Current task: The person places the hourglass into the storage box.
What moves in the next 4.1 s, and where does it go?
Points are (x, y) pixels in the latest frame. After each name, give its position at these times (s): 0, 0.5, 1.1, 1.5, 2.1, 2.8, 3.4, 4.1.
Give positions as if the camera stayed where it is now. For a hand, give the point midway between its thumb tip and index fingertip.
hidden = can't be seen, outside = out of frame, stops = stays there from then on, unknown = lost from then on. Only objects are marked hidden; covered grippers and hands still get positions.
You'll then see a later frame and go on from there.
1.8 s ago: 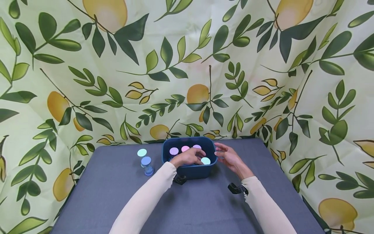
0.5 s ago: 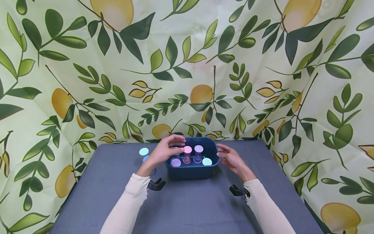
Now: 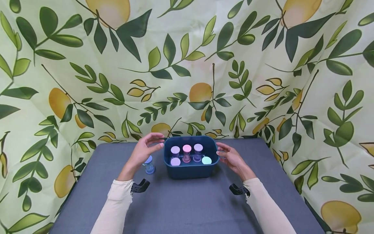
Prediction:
mint green hourglass: (144, 154) (144, 154) (144, 154) (144, 154) (144, 154) (143, 154) (136, 154) (131, 148)
left hand: (164, 141) (144, 142) (136, 149) (137, 153) (141, 154) (142, 155) (134, 151) (129, 143)

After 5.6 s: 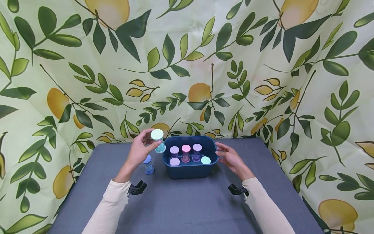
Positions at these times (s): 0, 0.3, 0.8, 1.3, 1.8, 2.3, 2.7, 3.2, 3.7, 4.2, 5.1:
mint green hourglass: (158, 141) (167, 142) (177, 144) (186, 148) (189, 151) (191, 155) (194, 158) (195, 161) stops
left hand: (159, 137) (168, 138) (180, 141) (189, 145) (193, 149) (194, 155) (197, 160) (196, 163) (195, 164) (196, 163) (192, 157)

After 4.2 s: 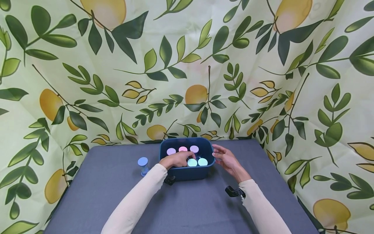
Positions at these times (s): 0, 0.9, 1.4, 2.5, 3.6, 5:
left hand: (193, 165) (190, 159) (181, 156) (158, 159) (140, 162) (145, 163)

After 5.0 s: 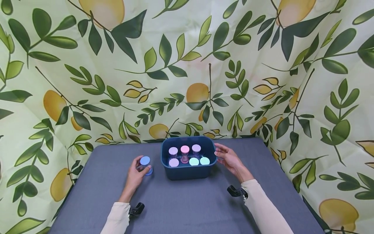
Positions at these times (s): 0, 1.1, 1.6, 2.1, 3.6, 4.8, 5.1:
blue hourglass: (147, 166) (146, 166) (142, 163) (141, 157) (160, 141) (180, 146) (181, 148)
left hand: (147, 163) (146, 163) (143, 160) (141, 153) (162, 135) (183, 142) (184, 144)

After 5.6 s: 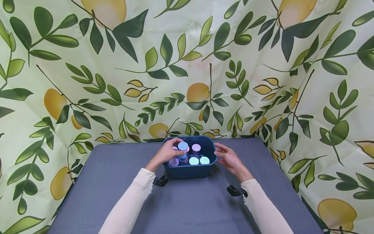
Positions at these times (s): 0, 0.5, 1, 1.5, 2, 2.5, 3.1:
blue hourglass: (183, 151) (183, 155) (184, 158) (184, 160) stops
left hand: (186, 149) (187, 155) (187, 159) (186, 161) stops

